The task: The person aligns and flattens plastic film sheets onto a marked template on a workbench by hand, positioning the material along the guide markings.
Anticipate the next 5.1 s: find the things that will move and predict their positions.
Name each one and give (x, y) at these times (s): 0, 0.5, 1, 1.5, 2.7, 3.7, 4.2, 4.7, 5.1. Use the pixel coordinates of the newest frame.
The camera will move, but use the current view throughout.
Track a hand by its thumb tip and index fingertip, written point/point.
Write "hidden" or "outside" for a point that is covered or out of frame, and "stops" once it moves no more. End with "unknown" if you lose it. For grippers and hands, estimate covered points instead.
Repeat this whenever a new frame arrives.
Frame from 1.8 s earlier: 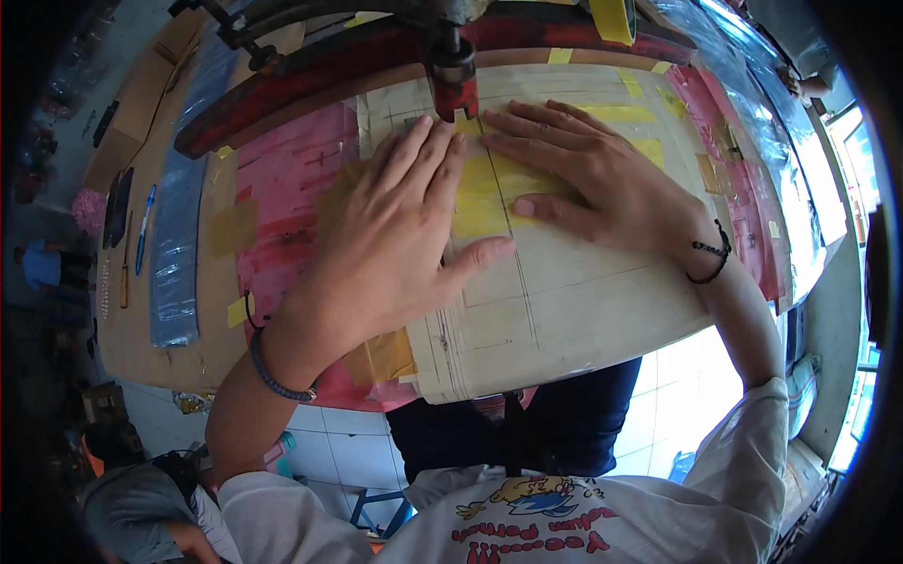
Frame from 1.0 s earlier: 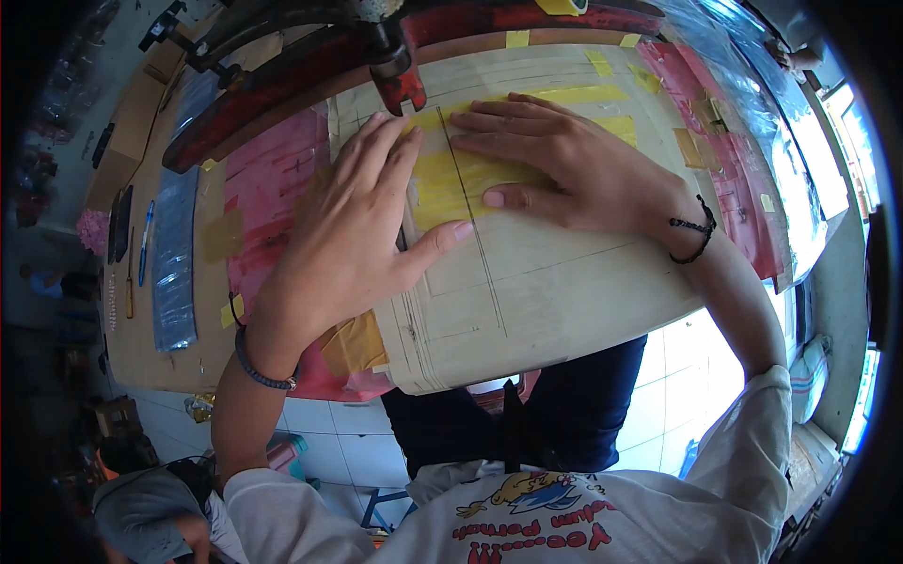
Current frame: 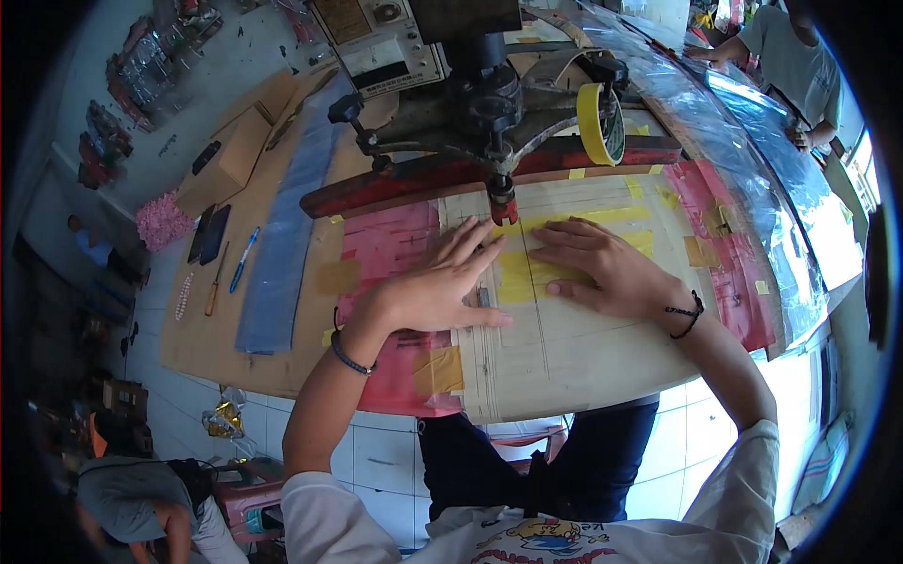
clear plastic film sheet: (536, 279) (539, 283) (539, 288) (541, 287) (537, 284) (542, 287) (565, 294) stops
right hand: (558, 290)/(536, 252) (553, 301)/(535, 255) (549, 322)/(527, 262) (549, 319)/(527, 262) (550, 291)/(530, 245) (558, 272)/(546, 257) (647, 348)/(648, 315) (662, 346)/(662, 325) (662, 347)/(662, 327)

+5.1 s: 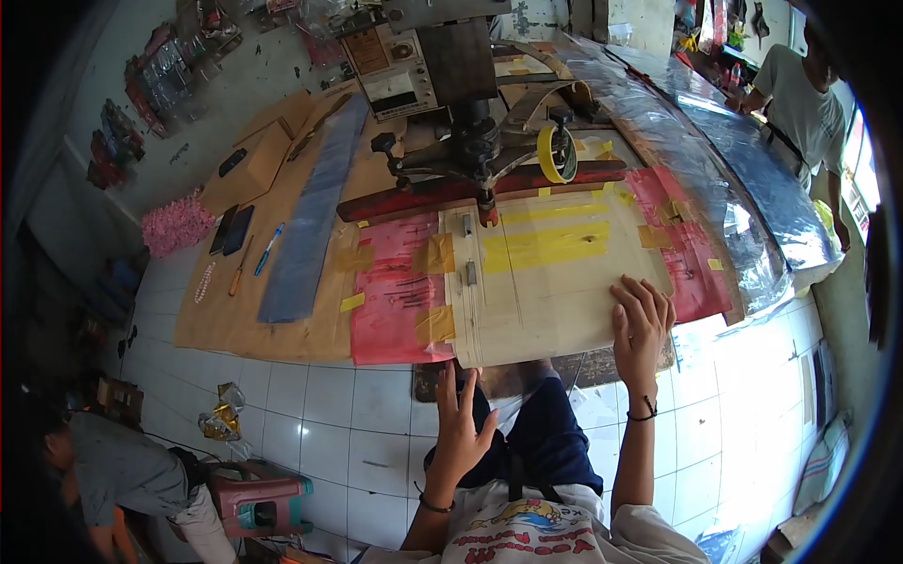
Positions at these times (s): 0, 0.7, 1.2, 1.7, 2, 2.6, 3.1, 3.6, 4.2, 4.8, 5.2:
left hand: (500, 412)/(472, 368) (491, 415)/(482, 391) (479, 364)/(462, 330) (480, 361)/(466, 332) (487, 340)/(481, 322) (494, 310)/(486, 277) (497, 317)/(487, 273) (504, 322)/(487, 272) (509, 324)/(495, 283) (504, 324)/(488, 272) (512, 266)/(523, 258)
right hand: (619, 308)/(618, 292) (619, 308)/(617, 292) (607, 320)/(617, 295) (598, 333)/(616, 298) (598, 332)/(616, 298) (603, 319)/(616, 297) (511, 273)/(515, 233) (505, 273)/(505, 233) (544, 318)/(547, 290) (531, 263)/(543, 252) (536, 208)/(530, 202)

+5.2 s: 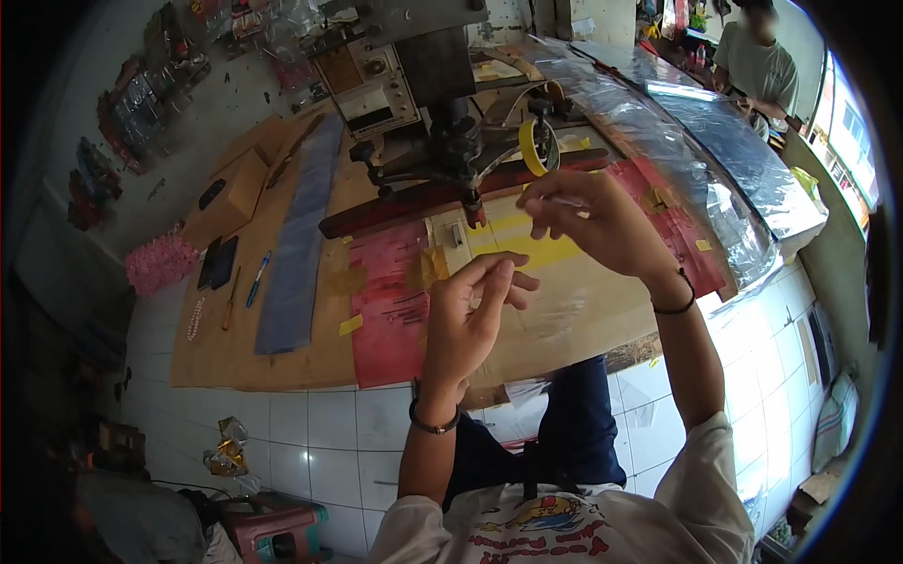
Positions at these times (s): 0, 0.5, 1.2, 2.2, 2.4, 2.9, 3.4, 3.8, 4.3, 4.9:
clear plastic film sheet: (533, 275) (530, 303) (519, 314) (531, 321) (527, 317) (511, 302) stops
left hand: (512, 271)/(520, 262) (489, 267)/(493, 232) (474, 263)/(461, 234) (532, 340)/(517, 296) (534, 335)/(514, 288) (515, 315)/(479, 264) (503, 301)/(479, 273) stops
right hand: (531, 211)/(523, 206) (565, 251)/(553, 217) (558, 256)/(554, 212) (543, 292)/(547, 251) (539, 301)/(533, 273) (524, 282)/(514, 256) stops

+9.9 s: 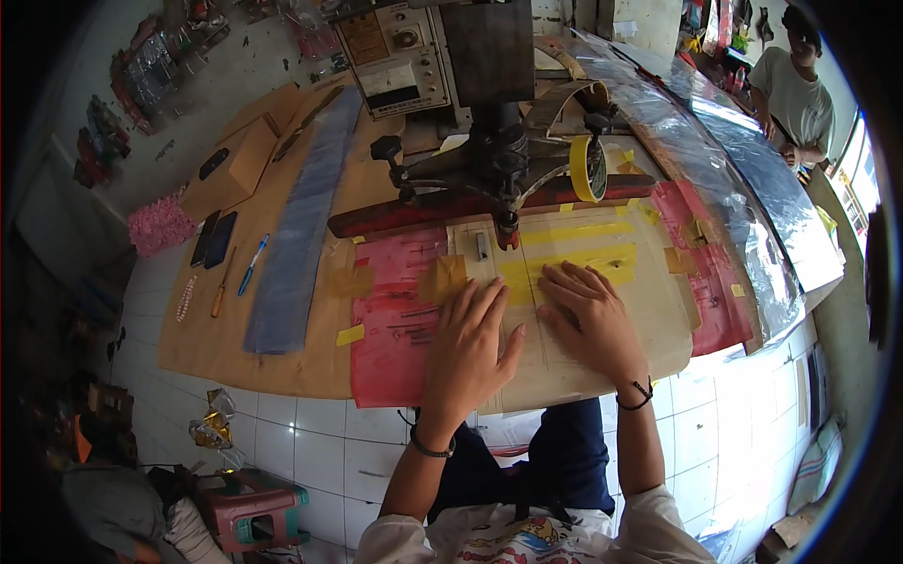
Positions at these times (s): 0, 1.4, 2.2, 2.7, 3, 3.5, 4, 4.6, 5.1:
right hand: (546, 310)/(547, 282) (583, 326)/(580, 310) (581, 367)/(583, 349) stops

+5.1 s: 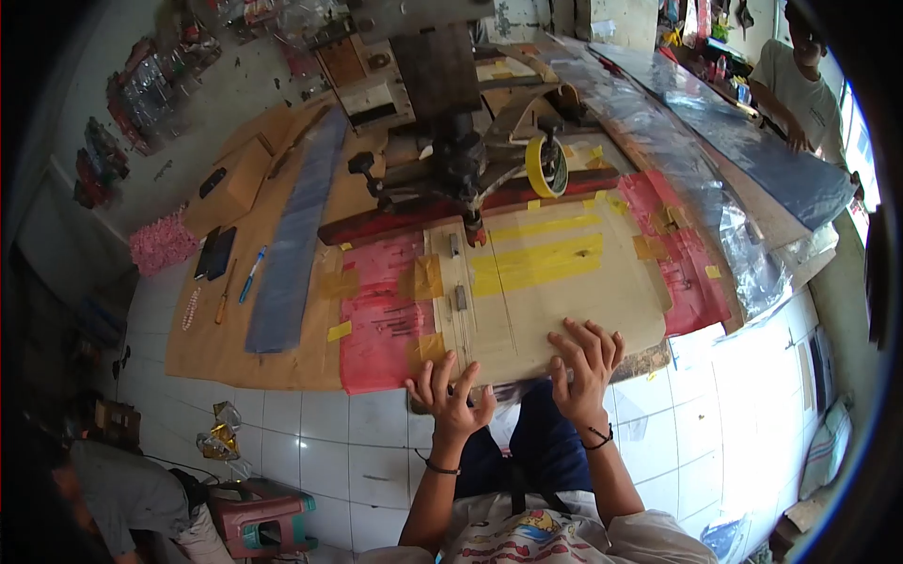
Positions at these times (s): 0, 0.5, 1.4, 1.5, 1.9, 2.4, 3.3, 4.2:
clear plastic film sheet: (525, 299) (525, 299) (522, 298) (522, 297) (525, 298) (528, 299) (490, 368) (496, 359)
left hand: (488, 387)/(475, 364) (490, 386)/(481, 368) (499, 393)/(489, 368) (498, 392)/(488, 368) (492, 400)/(477, 370) (499, 385)/(495, 360) (477, 333)/(484, 326) (455, 333)/(461, 307)
right hand: (554, 357)/(552, 339) (560, 352)/(555, 341) (499, 303)/(502, 268) (493, 299)/(495, 259) (502, 296)/(507, 255) (516, 288)/(527, 262) (493, 338)/(492, 322) (536, 318)/(522, 301)

